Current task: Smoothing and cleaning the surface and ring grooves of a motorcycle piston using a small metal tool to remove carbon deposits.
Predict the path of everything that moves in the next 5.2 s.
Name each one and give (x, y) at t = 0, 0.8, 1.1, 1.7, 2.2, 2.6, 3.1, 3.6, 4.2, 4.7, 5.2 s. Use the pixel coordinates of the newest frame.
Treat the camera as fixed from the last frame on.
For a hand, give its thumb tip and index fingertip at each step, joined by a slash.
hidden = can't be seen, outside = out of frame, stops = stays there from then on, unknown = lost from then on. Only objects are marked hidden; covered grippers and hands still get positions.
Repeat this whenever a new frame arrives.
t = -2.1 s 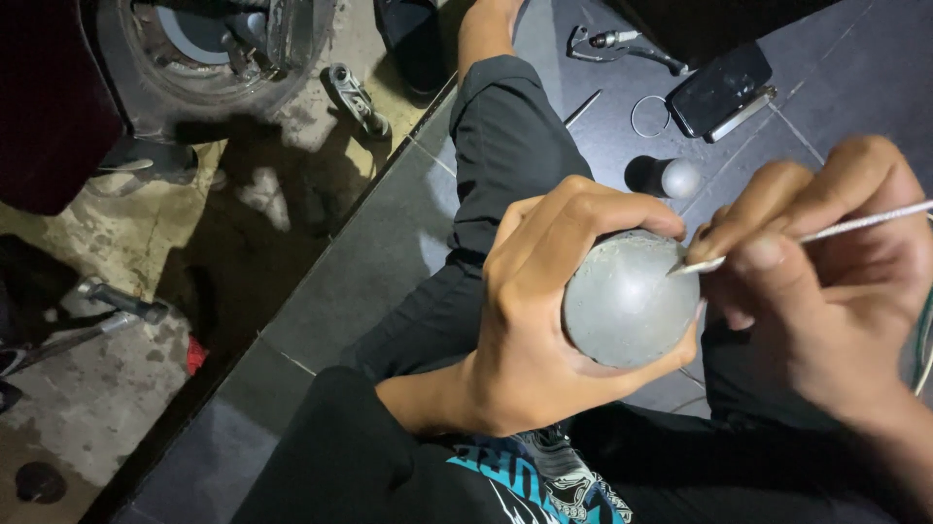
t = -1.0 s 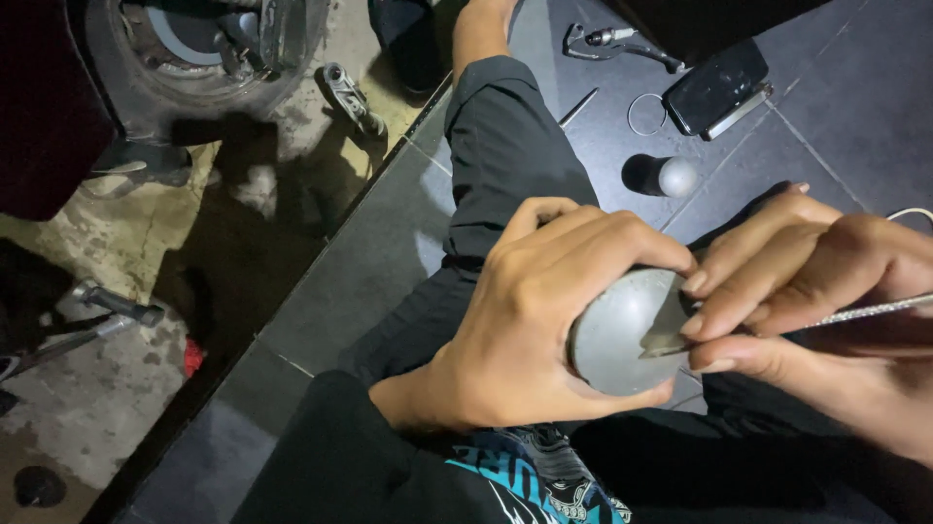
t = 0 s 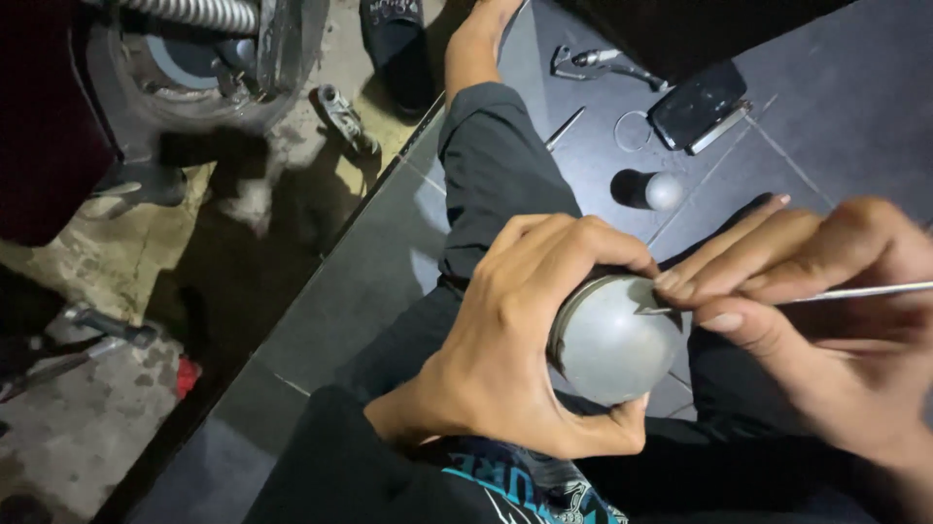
thin metal scraping tool: (809, 298) (805, 335) (799, 331) (789, 350) (790, 357) (788, 359) (791, 348) (797, 331) (807, 304) (795, 346) (792, 344)
left hand: (648, 395)/(652, 270) (665, 363)/(646, 254) (670, 363)/(643, 253) (661, 364)/(642, 253) (672, 363)/(645, 254) (679, 363)/(645, 251) (669, 363)/(648, 252) (664, 361)/(644, 249) (662, 360)/(640, 246) (674, 361)/(647, 247) (663, 361)/(645, 251)
right hand: (712, 315)/(783, 283) (689, 346)/(751, 320) (682, 344)/(750, 321) (675, 358)/(740, 333) (671, 369)/(726, 347) (675, 364)/(744, 345) (682, 358)/(752, 334) (683, 340)/(747, 313) (681, 320)/(759, 297) (675, 352)/(743, 328) (677, 359)/(747, 336)

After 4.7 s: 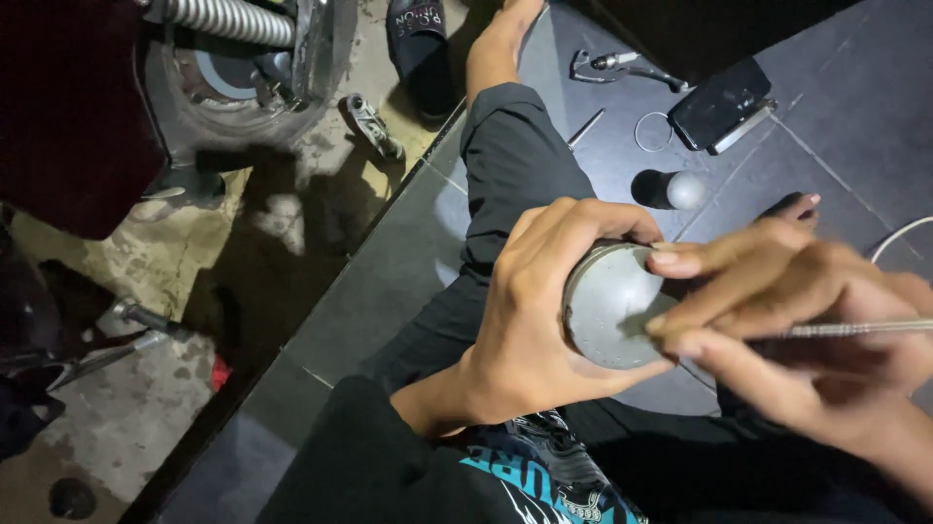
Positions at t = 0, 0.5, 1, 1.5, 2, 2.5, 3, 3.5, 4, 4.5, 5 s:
grey metal piston: (620, 304) (623, 307) (624, 309) (628, 307) (627, 314) (629, 313) (638, 313) stops
thin metal scraping tool: (802, 330) (799, 328) (807, 319) (811, 284) (816, 303) (810, 334) (820, 291) (819, 295) (818, 294) (824, 298) (829, 317)
left hand: (681, 346)/(651, 233) (671, 347)/(649, 237) (673, 349)/(654, 238) (671, 345)/(653, 237) (674, 351)/(653, 243) (675, 349)/(658, 243) (676, 352)/(664, 242) stops
right hand: (684, 339)/(750, 313) (685, 346)/(753, 321) (686, 333)/(754, 300) (693, 301)/(773, 270) (691, 316)/(765, 288) (697, 342)/(764, 314) (709, 304)/(789, 271) (710, 305)/(795, 277) (715, 301)/(791, 274) (718, 306)/(796, 279) (713, 319)/(788, 295)

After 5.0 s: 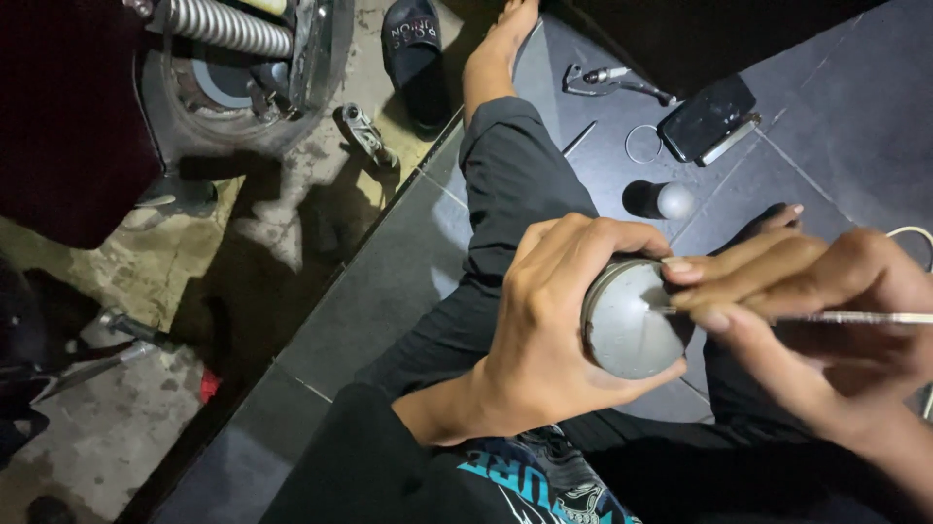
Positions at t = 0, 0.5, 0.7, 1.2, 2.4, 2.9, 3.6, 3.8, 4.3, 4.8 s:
thin metal scraping tool: (821, 316) (830, 319) (825, 327) (829, 323) (829, 343) (828, 348) (826, 359) (829, 350) stops
right hand: (708, 319)/(781, 295) (701, 324)/(772, 300) (701, 325)/(777, 300) (701, 315)/(768, 291) (698, 348)/(763, 326) (697, 361)/(762, 334) (696, 367)/(754, 344) (696, 353)/(747, 338) (692, 361)/(751, 345) (698, 371)/(757, 350)

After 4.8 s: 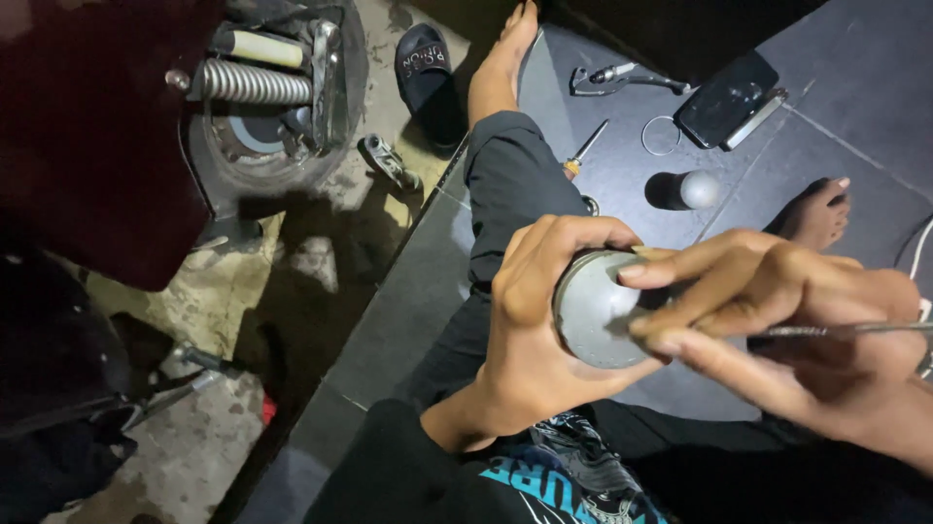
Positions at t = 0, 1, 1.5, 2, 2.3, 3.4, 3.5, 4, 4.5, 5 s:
grey metal piston: (609, 307) (610, 311) (609, 311) (618, 317) (608, 313) (642, 321) (646, 320) (638, 311) (642, 317) (653, 323)
thin metal scraping tool: (795, 330) (790, 324) (796, 294) (836, 252) (852, 189) (762, 240) (768, 238) (747, 223) (748, 232) (763, 240)
left hand: (669, 344)/(632, 245) (665, 340)/(627, 246) (656, 347)/(625, 249) (654, 355)/(624, 236) (638, 366)/(598, 251) (463, 130)/(481, 119) (494, 146)/(477, 125) (457, 114)/(480, 116) (451, 133)/(485, 130) (453, 131)/(491, 131)
right hand: (674, 361)/(724, 335) (677, 350)/(734, 328) (680, 334)/(730, 298) (746, 271)/(782, 231) (778, 190)/(814, 172) (664, 253)/(706, 231) (667, 255)/(709, 232) (651, 246)/(692, 225) (658, 251)/(697, 234) (680, 253)/(714, 239)

